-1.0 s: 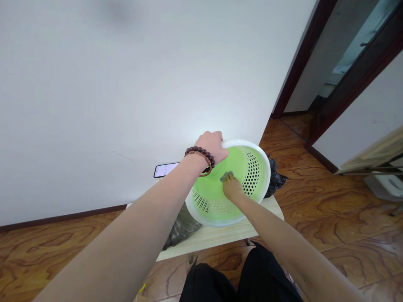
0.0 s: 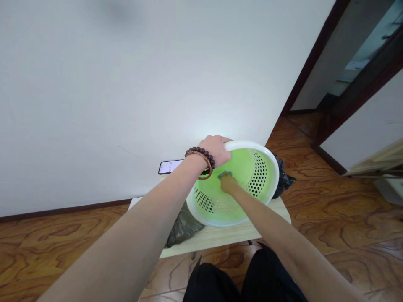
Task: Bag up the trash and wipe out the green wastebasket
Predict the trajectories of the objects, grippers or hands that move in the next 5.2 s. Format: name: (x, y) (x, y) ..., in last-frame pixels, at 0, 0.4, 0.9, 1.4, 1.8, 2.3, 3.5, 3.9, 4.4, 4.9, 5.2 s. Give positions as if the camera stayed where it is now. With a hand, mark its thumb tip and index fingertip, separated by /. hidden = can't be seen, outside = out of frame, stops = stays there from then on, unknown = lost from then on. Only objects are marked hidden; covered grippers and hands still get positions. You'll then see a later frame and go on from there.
small gray cleaning cloth: (225, 174) (237, 175) (237, 178) (231, 181) (210, 186) hidden hidden (228, 170) (225, 173) (232, 176) (209, 180)
left hand: (226, 155)/(235, 145) (229, 154)/(234, 148) (229, 153)/(234, 146) (227, 153)/(232, 145) (227, 153)/(232, 145) (235, 153)/(233, 145) (236, 153)/(233, 146) (234, 156)/(234, 149) (233, 156)/(234, 148) (232, 156)/(232, 146) (228, 155)/(230, 146)
right hand: (214, 185)/(215, 179) (237, 185)/(233, 181) (239, 188)/(235, 183) (234, 189)/(229, 186) (216, 192)/(212, 191) unknown

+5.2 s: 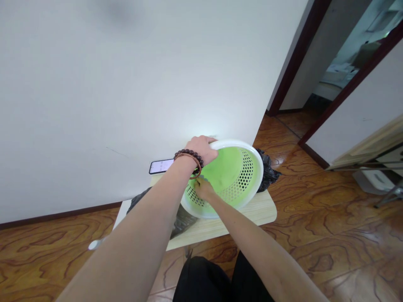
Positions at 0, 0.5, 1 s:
small gray cleaning cloth: (200, 179) (207, 182) (221, 180)
left hand: (215, 153)/(217, 144) (218, 154)/(217, 144) (201, 151)/(194, 138)
right hand: (197, 183)/(196, 179) (205, 188)/(204, 183) (219, 191)/(216, 185)

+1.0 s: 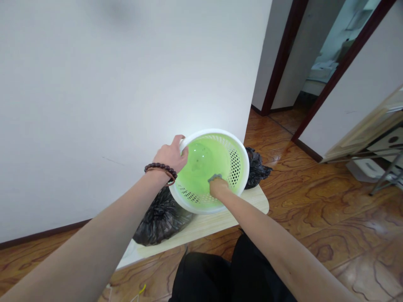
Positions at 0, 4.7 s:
left hand: (190, 151)/(183, 139) (208, 148)/(213, 144)
right hand: (213, 188)/(211, 184) (196, 182)/(197, 177)

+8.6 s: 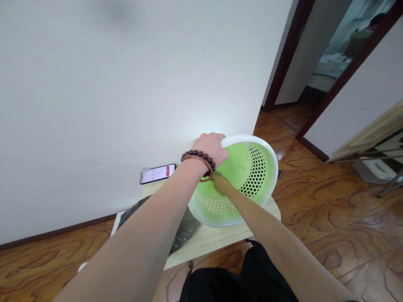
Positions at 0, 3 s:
green wastebasket with white rim: (233, 180) (264, 237)
left hand: (221, 151)/(226, 145) (220, 191)/(227, 171)
right hand: (203, 179)/(204, 175) (213, 188)/(205, 183)

